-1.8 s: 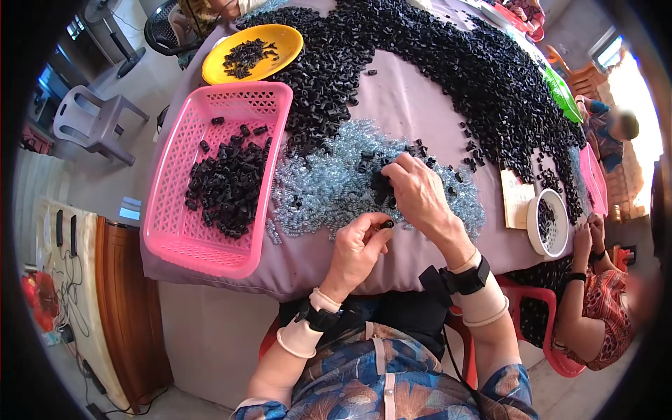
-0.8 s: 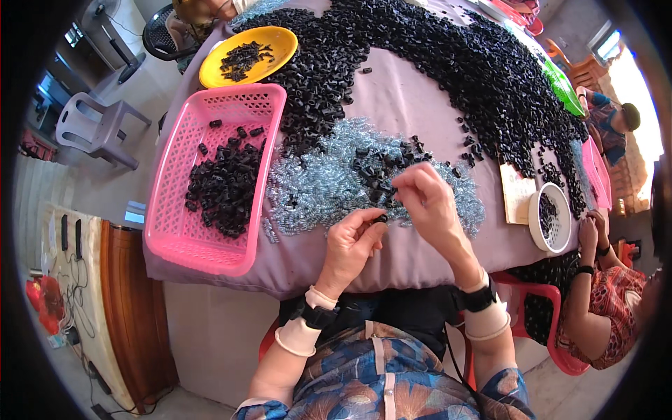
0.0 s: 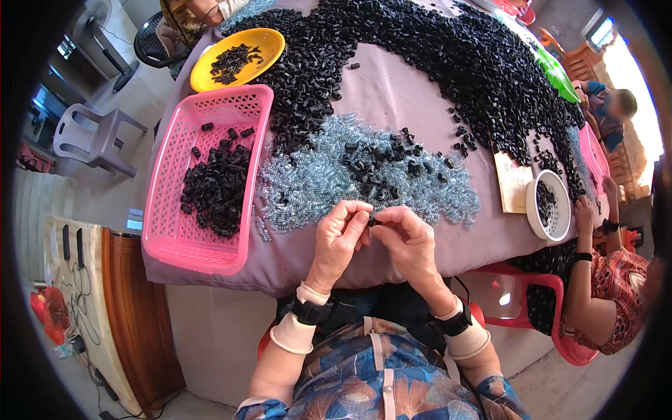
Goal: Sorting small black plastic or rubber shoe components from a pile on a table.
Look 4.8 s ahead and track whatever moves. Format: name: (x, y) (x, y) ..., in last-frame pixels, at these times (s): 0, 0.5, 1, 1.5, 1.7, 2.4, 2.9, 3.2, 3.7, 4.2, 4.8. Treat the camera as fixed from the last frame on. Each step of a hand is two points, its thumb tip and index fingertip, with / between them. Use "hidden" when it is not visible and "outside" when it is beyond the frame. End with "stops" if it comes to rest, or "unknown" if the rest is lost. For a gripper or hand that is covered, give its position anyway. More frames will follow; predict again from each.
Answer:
black plastic cap: (371, 220) (369, 221) (368, 220) (365, 213) (362, 214) (363, 219) (365, 218) (358, 211) (245, 200) hidden hidden
left hand: (366, 213)/(370, 209) (364, 214)/(366, 207) (364, 211)/(366, 207) (366, 215)/(367, 207) (362, 215)/(363, 206) (360, 212)/(354, 200) (362, 216)/(358, 198) (366, 218)/(365, 205) (257, 193)/(248, 188) (318, 195)/(315, 183) (381, 201)/(375, 192)
right hand: (375, 230)/(379, 219) (377, 228)/(380, 221) (374, 229)/(377, 224) (370, 225)/(376, 219) (363, 227)/(368, 216) (357, 230)/(356, 210) (358, 226)/(357, 210) (405, 221)/(407, 213) (401, 221)/(403, 216) (397, 221)/(400, 215) (395, 224)/(399, 219)

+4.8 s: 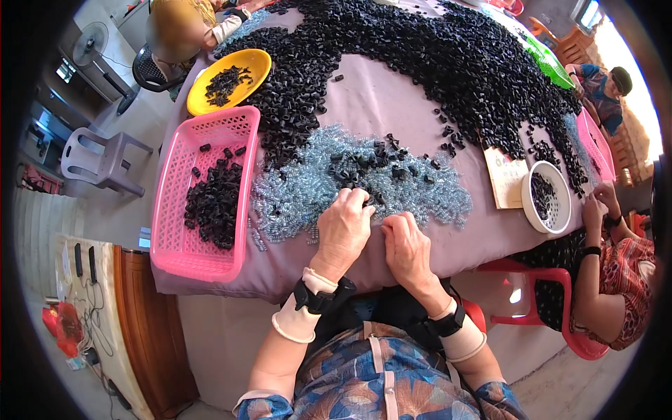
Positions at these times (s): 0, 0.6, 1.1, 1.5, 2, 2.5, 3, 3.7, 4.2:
black plastic cap: (366, 203) (374, 230) (366, 223) (370, 232) (363, 227) stops
left hand: (371, 207)/(364, 199) (374, 234)/(373, 227) (370, 226)/(373, 220) (367, 226)/(368, 221) (357, 224)/(362, 221) (352, 222)/(358, 217) (353, 221)/(357, 216) (354, 223)/(355, 218) (357, 224)/(359, 218)
right hand: (386, 229)/(389, 223) (388, 233)/(388, 228) (386, 236)/(386, 232) (376, 238)/(380, 234) (367, 235)/(373, 227) (372, 196)/(371, 185) (384, 199)/(383, 197) (372, 227)/(372, 224) (367, 232)/(373, 230)

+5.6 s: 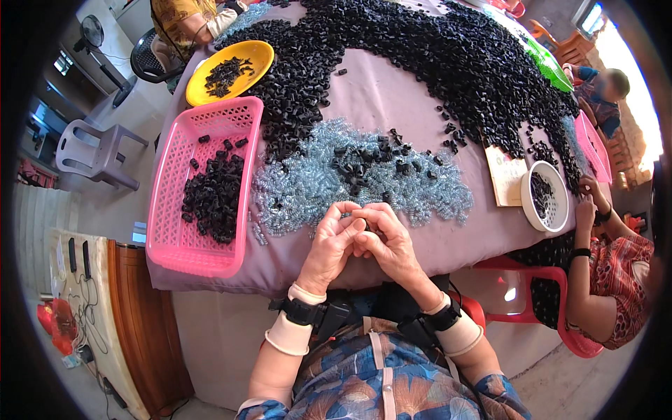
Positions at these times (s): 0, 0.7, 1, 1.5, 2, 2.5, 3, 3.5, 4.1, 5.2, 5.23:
black plastic cap: (386, 196) (386, 196) (386, 196) (388, 200) hidden hidden hidden (369, 220) (372, 221) stops
left hand: (362, 221)/(359, 209) (205, 185)/(197, 178) (347, 205)/(346, 198) (386, 205)/(388, 195) (388, 204)/(384, 195) (376, 210)/(375, 207) (370, 224)/(372, 210) (364, 222)/(367, 213) (368, 223)/(371, 216) stops
right hand: (358, 234)/(357, 222) (390, 220)/(389, 215) (390, 221)/(389, 215) (391, 227)/(388, 217) (388, 223)/(393, 218) (392, 223)/(394, 221) (383, 232)/(387, 224) (385, 238)/(384, 229) (385, 228)/(383, 222) (382, 223)/(385, 221) (381, 224)/(384, 221)

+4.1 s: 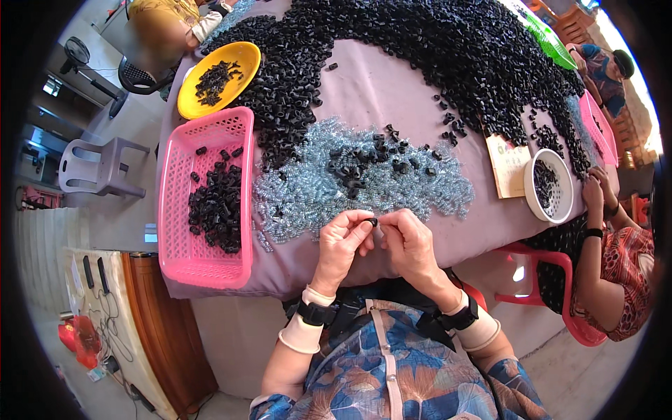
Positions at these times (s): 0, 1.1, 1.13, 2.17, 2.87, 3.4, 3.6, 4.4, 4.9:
small black insert: hidden hidden hidden hidden (378, 183) (386, 198) (383, 216) hidden hidden
right hand: (386, 227)/(384, 222) (382, 223)/(385, 221) (382, 224)/(384, 221) (374, 169)/(365, 164) (381, 186)/(383, 178) (390, 201)/(391, 197) (388, 221)/(388, 215) (375, 232)/(381, 225) (371, 234)/(366, 215)

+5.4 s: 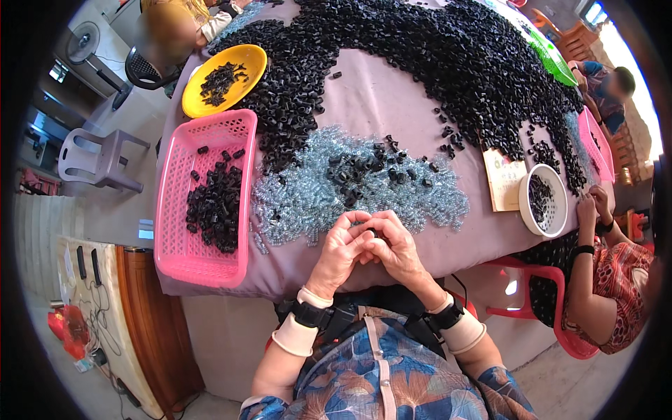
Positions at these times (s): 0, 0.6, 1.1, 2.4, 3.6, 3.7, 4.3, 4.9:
black plastic cap: (373, 232) (355, 224) (317, 219) hidden hidden hidden hidden hidden
black plastic cap: (350, 199) (350, 199) (350, 199) (355, 195) (362, 231) (361, 229) (354, 223) (353, 223)
left hand: (370, 233)/(368, 216) (347, 224)/(358, 214) (305, 221)/(318, 206) (359, 199)/(357, 190) (363, 235)/(365, 226) (361, 232)/(364, 224) (348, 225)/(352, 218) (351, 227)/(353, 219)
right hand: (365, 241)/(364, 230) (392, 233)/(391, 229) (361, 246)/(361, 241) (371, 235)/(372, 228) (371, 237)/(374, 232) (370, 236)/(372, 231) (365, 180)/(357, 171) (365, 187)/(363, 177)

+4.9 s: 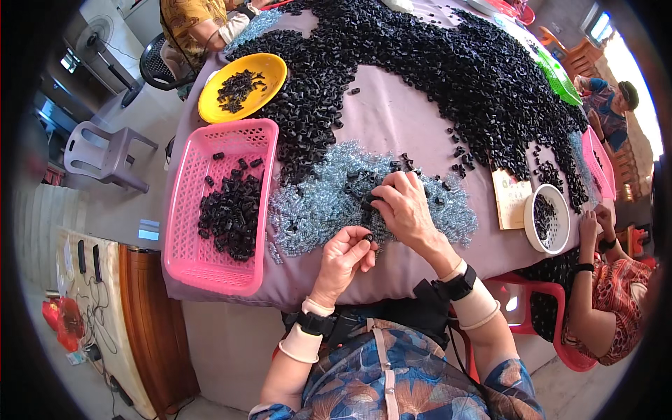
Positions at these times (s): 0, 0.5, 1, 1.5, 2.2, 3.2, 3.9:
right hand: (381, 203)/(379, 193) (440, 180)/(438, 175) (406, 180)/(407, 174) (407, 179)/(408, 176) (407, 193)/(401, 185) (382, 245)/(382, 243) (365, 252)/(364, 233)

